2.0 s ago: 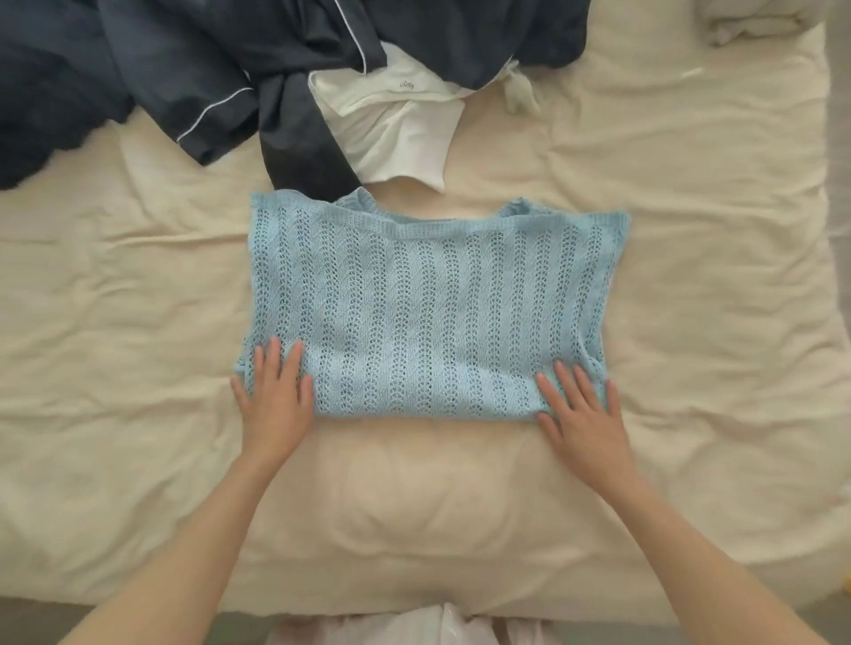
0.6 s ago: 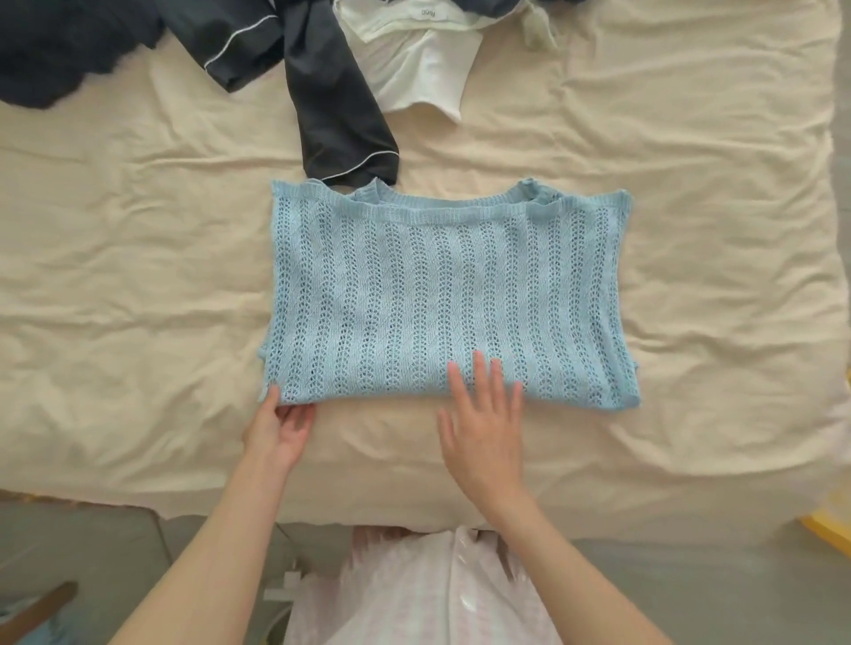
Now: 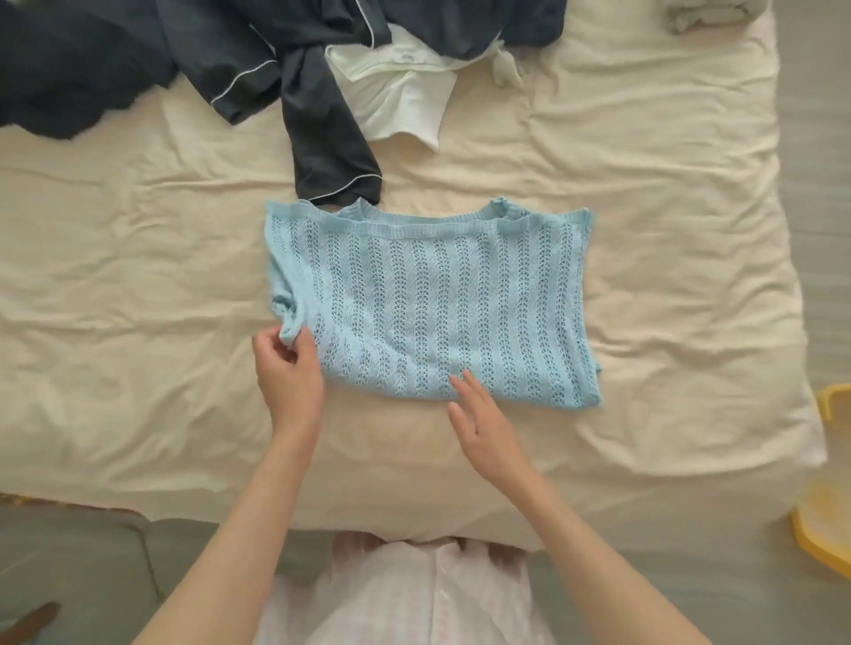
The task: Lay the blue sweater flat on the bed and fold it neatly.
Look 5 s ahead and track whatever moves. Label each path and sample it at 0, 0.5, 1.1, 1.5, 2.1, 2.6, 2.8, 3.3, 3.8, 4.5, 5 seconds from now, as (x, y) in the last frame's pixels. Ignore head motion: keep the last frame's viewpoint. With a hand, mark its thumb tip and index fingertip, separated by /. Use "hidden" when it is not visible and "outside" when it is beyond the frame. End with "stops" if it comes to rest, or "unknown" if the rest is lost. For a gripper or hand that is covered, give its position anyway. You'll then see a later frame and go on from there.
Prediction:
light blue knit sweater: (436, 306) (523, 305) (520, 306) (514, 302) (532, 376) (517, 320) (515, 325) (512, 325) (510, 361) (702, 551) outside
left hand: (301, 329)/(292, 333) (567, 408)/(579, 387) (464, 407)/(479, 380) (443, 381)/(470, 362) (451, 421)/(465, 380) (479, 339)/(479, 294) (483, 348)/(483, 314) (446, 314)/(442, 315) (438, 368)/(439, 356) (607, 531)/(596, 488) outside
right hand: (450, 401)/(451, 371) (597, 377)/(577, 376) (597, 382)/(606, 377) (562, 419)/(563, 365) (614, 406)/(606, 397) (540, 343)/(535, 303) (542, 341)/(537, 311) (582, 308)/(576, 324) (583, 343)/(575, 347) outside/(818, 585) outside

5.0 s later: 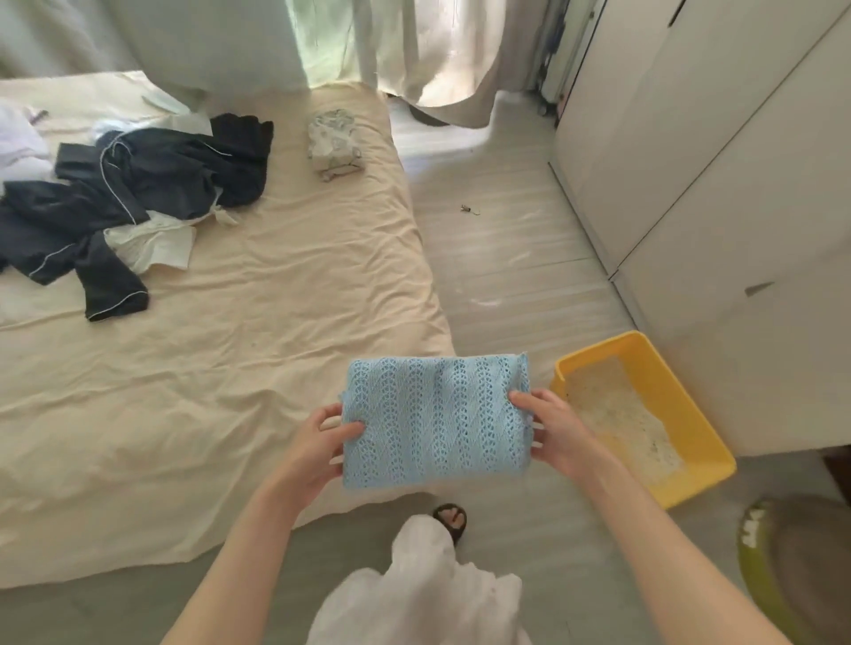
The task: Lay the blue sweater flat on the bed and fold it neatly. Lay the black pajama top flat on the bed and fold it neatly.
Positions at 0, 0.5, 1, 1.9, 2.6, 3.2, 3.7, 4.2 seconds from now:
light blue knit sweater: (436, 420) (539, 264) (478, 162) (345, 200) (340, 210) stops
left hand: (363, 430)/(355, 411) (490, 260)/(481, 249) (450, 163)/(439, 160) (346, 201)/(336, 211) (363, 189)/(344, 198) (462, 194)/(447, 217) (538, 402)/(518, 431) outside
right hand: (503, 396)/(506, 398) (594, 225)/(596, 230) (506, 108)/(507, 112) (329, 147)/(331, 153) (351, 155)/(330, 160) (415, 161)/(383, 169) (452, 341)/(406, 353) (274, 562)/(207, 569)

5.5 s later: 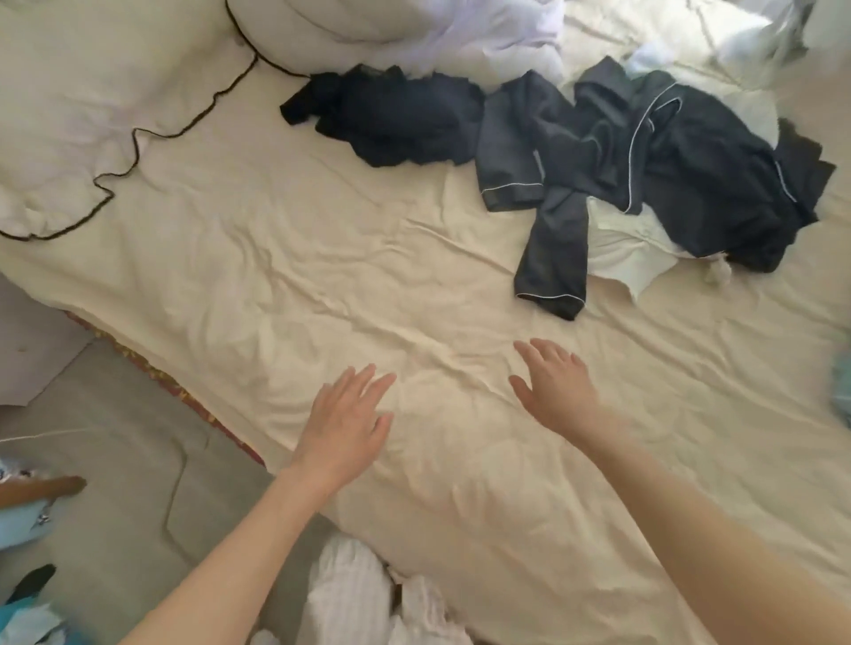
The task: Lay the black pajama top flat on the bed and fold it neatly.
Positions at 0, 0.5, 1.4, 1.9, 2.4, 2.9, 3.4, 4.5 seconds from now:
black pajama top with white piping: (638, 166) (586, 180) (543, 257) (530, 286) (506, 323) (492, 338) (532, 411) outside
left hand: (388, 408)/(390, 364) (420, 365)/(428, 316) (435, 466)/(427, 467) (478, 335)/(511, 292) (455, 434)/(457, 436) (446, 460)/(461, 457) (503, 467)/(526, 463) unknown
right hand: (512, 372)/(518, 339) (532, 288)/(535, 286) (501, 367)/(510, 379) (474, 432)/(467, 439) (528, 379)/(508, 406) (524, 387)/(510, 379) (581, 515)/(576, 489) unknown

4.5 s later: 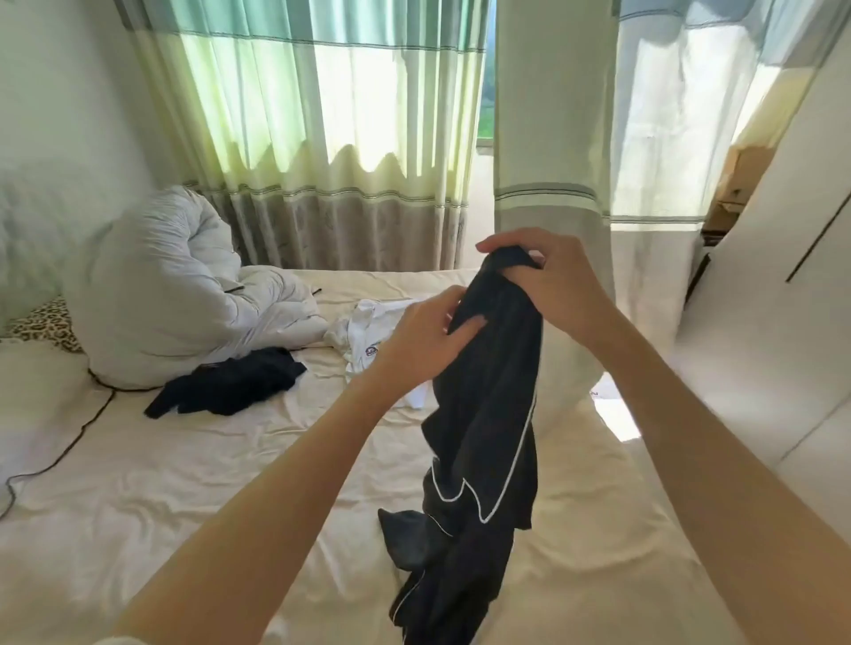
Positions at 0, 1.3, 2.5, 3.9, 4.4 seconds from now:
black pajama top with white piping: (481, 439) (429, 356) (438, 484) (417, 516) (436, 439)
left hand: (483, 311)/(476, 305) (315, 164)/(317, 152) (341, 399)/(334, 401) (327, 339)/(350, 349) (402, 339)/(388, 332)
right hand: (501, 260)/(477, 245) (522, 182)/(509, 169) (503, 379)/(516, 381) (529, 353)/(529, 366) (477, 330)/(477, 334)

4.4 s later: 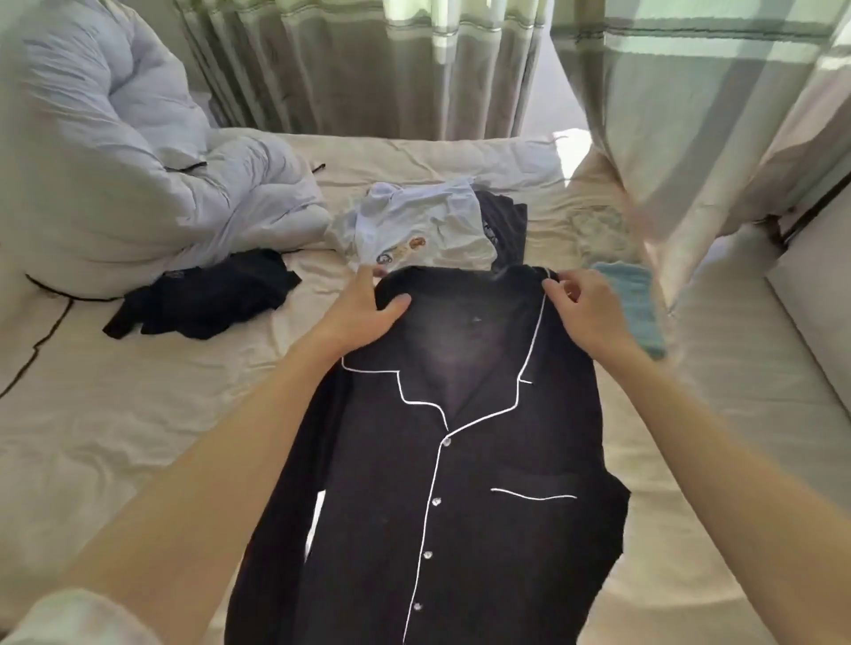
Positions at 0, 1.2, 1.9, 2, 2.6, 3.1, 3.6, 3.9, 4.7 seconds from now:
black pajama top with white piping: (452, 472) (433, 480) (430, 479) (432, 481) (405, 474) (410, 468) (412, 459) (412, 459) (394, 474)
left hand: (405, 293)/(384, 273) (278, 459)/(276, 477) (273, 446)/(265, 443) (262, 442)/(258, 443) (251, 406)/(252, 413) (325, 384)/(324, 387) (329, 373)/(328, 379) (320, 392)/(313, 378) (128, 485)/(132, 480)
right hand: (544, 281)/(542, 287) (368, 483)/(375, 455) (359, 434)/(368, 418) (360, 435)/(369, 419) (360, 391)/(364, 388) (384, 371)/(388, 353) (397, 355)/(398, 352) (397, 370)/(409, 350) (330, 507)/(334, 492)

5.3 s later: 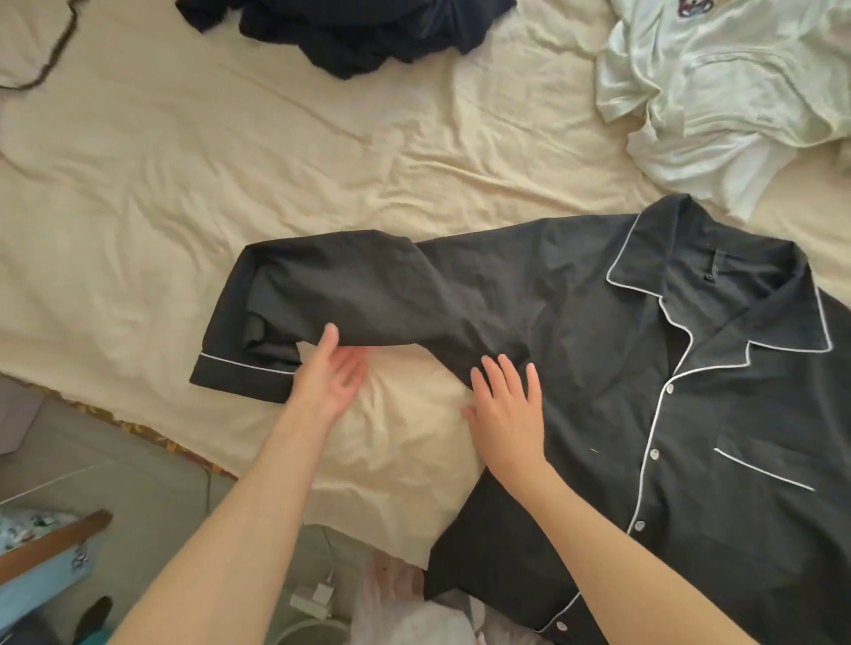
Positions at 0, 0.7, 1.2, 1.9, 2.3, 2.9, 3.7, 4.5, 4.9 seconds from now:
black pajama top with white piping: (645, 426) (658, 438) (660, 454) (661, 459) (655, 454) (652, 504) (643, 462) (638, 441) (649, 461)
left hand: (344, 326)/(354, 333) (489, 436)/(478, 430) (490, 566)/(477, 543) (541, 574)/(509, 553) (493, 602)/(484, 593) (381, 643)/outside (396, 604)/(396, 578) (442, 393)/(430, 382) (638, 576)/(629, 525)
right hand: (479, 422)/(482, 384) (532, 445)/(531, 402) (665, 560)/(654, 510) (566, 590)/(551, 550) (547, 590)/(527, 557) (575, 620)/(550, 557) (601, 597)/(604, 584) (583, 466)/(581, 423) (815, 557)/(818, 524)

